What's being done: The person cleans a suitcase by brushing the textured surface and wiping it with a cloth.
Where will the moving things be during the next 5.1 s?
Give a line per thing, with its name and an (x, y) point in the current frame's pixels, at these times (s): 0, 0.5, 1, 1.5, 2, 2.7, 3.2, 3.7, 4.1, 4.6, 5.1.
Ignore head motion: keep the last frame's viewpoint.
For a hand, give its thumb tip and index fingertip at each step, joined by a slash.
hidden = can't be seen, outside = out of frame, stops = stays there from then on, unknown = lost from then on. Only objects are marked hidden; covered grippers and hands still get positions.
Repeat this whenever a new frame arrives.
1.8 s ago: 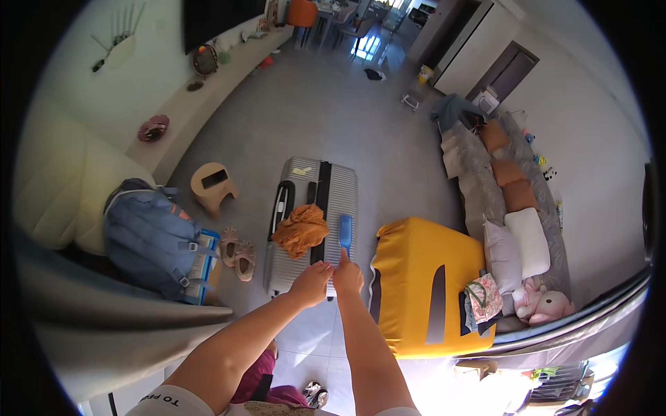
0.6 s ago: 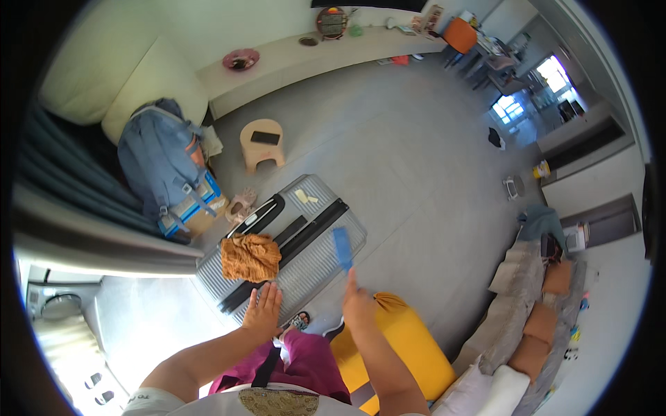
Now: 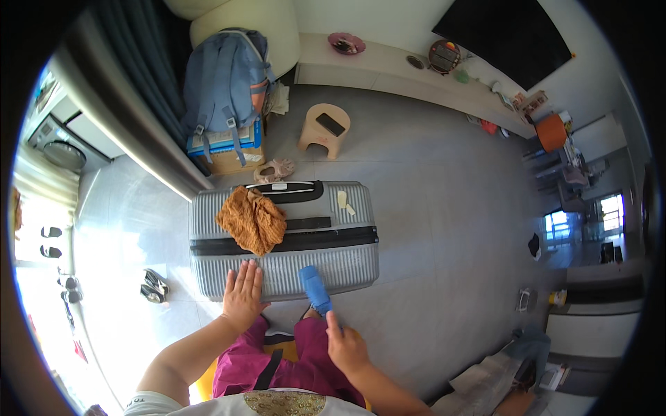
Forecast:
blue scrub brush: (317, 293) (350, 273) (325, 285) (243, 278) (232, 273) (224, 284) (312, 282) (340, 276) (327, 279) (363, 274) (346, 267)
silver ribbed suitcase: (284, 241) (284, 241) (290, 241) (290, 236) (288, 233) (289, 234) (290, 237) (290, 232) (289, 226) (285, 224) (285, 220)
left hand: (266, 306)/(258, 269) (290, 312)/(274, 281) (263, 314)/(232, 289) (262, 310)/(238, 295) (263, 309)/(240, 296) (259, 307)/(239, 298) (263, 305)/(242, 294) (282, 295)/(256, 271) (297, 294)/(276, 260) (296, 288)/(271, 256) (290, 287)/(272, 256)
right hand: (329, 331)/(334, 311) (364, 313)/(364, 295) (342, 320)/(342, 303) (282, 301)/(268, 284) (272, 289)/(254, 276) (262, 301)/(246, 287) (332, 314)/(331, 295) (347, 307)/(351, 290) (338, 314)/(341, 297) (342, 299)/(358, 289) (317, 291)/(334, 275)

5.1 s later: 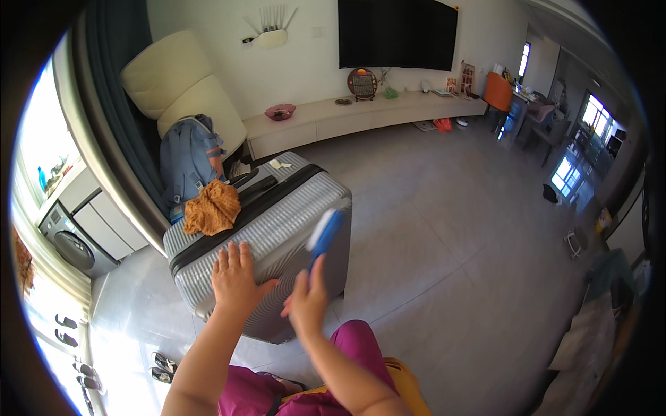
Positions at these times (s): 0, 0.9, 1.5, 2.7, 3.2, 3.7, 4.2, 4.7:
blue scrub brush: (324, 237) (341, 228) (325, 240) (334, 187) (277, 211) (291, 189) (288, 197) (253, 248)
silver ribbed suitcase: (264, 237) (277, 236) (276, 237) (263, 234) (240, 234) (232, 232) (232, 237) (224, 247)
left hand: (273, 284)/(239, 243) (268, 281)/(241, 242) (268, 279)/(241, 241) (272, 291)/(256, 244) (275, 298)/(261, 254) (271, 297)/(238, 261) (268, 288)/(240, 264) (250, 298)/(226, 280)
right hand: (301, 275)/(318, 256) (331, 261)/(343, 246) (314, 272)/(331, 257) (347, 219)/(346, 200) (312, 220)/(304, 208) (321, 197)/(314, 186) (315, 215)/(308, 200) (294, 269)/(282, 248)

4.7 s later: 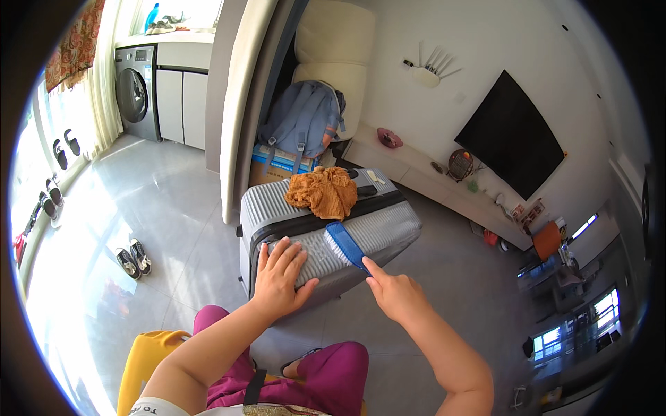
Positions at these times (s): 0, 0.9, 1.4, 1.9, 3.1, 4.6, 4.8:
blue scrub brush: (347, 248) (334, 265) (334, 287) (327, 289) (346, 304) (323, 288) (351, 303)
silver ribbed suitcase: (323, 229) (314, 230) (316, 233) (321, 235) (334, 235) (322, 244) (324, 240)
left hand: (312, 281)/(304, 254) (315, 286)/(298, 245) (307, 293)/(286, 229) (287, 280)/(296, 225) (301, 286)/(307, 237) (298, 269)/(315, 235) (298, 269)/(315, 234)
right hand: (370, 286)/(368, 264) (358, 305)/(356, 280) (361, 327)/(359, 300) (353, 334)/(345, 304) (377, 340)/(362, 317) (361, 316)/(341, 303) (380, 322)/(361, 311)

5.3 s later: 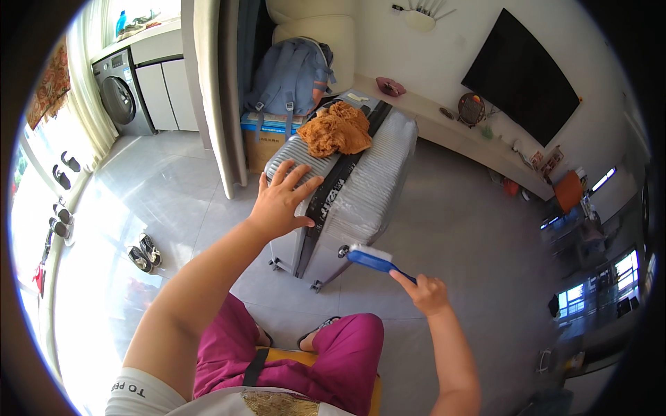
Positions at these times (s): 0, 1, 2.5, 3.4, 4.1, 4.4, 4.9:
blue scrub brush: (374, 260) (340, 224) (363, 244) (393, 222) (428, 180) (420, 185) (427, 169)
silver ribbed suitcase: (343, 185) (345, 186) (373, 179) (379, 173) (380, 172) stops
left hand: (307, 225)/(321, 180) (305, 224)/(317, 178) (329, 219)/(335, 185) (370, 221)/(361, 183) (369, 229)/(365, 190) (367, 233)/(364, 194) (366, 234)/(364, 195)
right hand: (409, 277)/(389, 267) (377, 267)/(367, 247) (349, 287)/(369, 265) (376, 251)/(387, 229) (409, 190)/(415, 186) (408, 202)/(413, 194) (415, 181)/(417, 178)

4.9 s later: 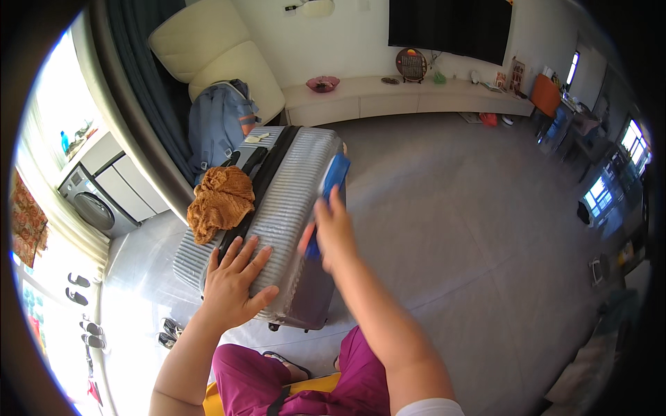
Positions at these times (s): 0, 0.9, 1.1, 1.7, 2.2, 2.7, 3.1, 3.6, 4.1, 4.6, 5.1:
blue scrub brush: (333, 182) (316, 277) (325, 230) (291, 301) (294, 305) (307, 292) (298, 277) (307, 280) (303, 281) (299, 282) (287, 286)
silver ribbed suitcase: (270, 216) (268, 221) (263, 228) (268, 231) (272, 234) (290, 229) (287, 228) (282, 229) stops
right hand: (318, 206)/(331, 193) (304, 313)/(316, 286) (304, 275)/(321, 250) (277, 352)/(291, 316) (288, 347)/(300, 319) (299, 324)/(306, 307) (302, 314)/(308, 296) (305, 317)/(312, 299) (298, 311)/(304, 291) (284, 322)/(296, 301) (274, 317)/(287, 297)

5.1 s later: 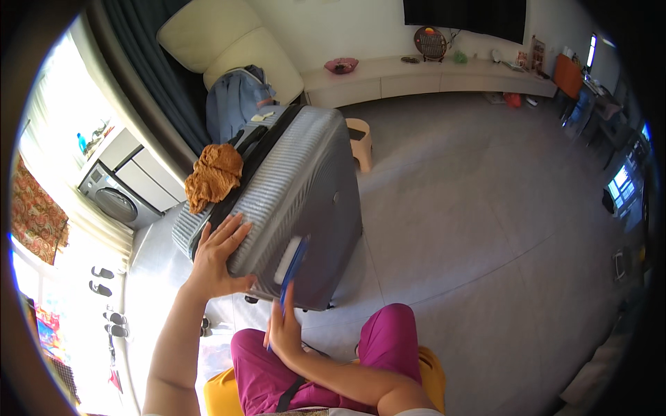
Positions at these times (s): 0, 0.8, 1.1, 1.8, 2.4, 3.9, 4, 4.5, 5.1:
blue scrub brush: (291, 265) (283, 262) (311, 290) (328, 291) (306, 300) (297, 288) (297, 280) (330, 226) (282, 257)
left hand: (248, 281)/(248, 225) (250, 279)/(248, 222) (250, 276)/(248, 219) (261, 276)/(254, 217) (244, 283)/(237, 228) unknown
right hand: (275, 297)/(291, 276) (282, 299)/(296, 273) (301, 308)/(311, 296) (318, 294)/(316, 299) (296, 311)/(304, 306) (285, 308)/(300, 293) (287, 298)/(302, 285) (308, 254)/(320, 247) (284, 296)/(297, 275)

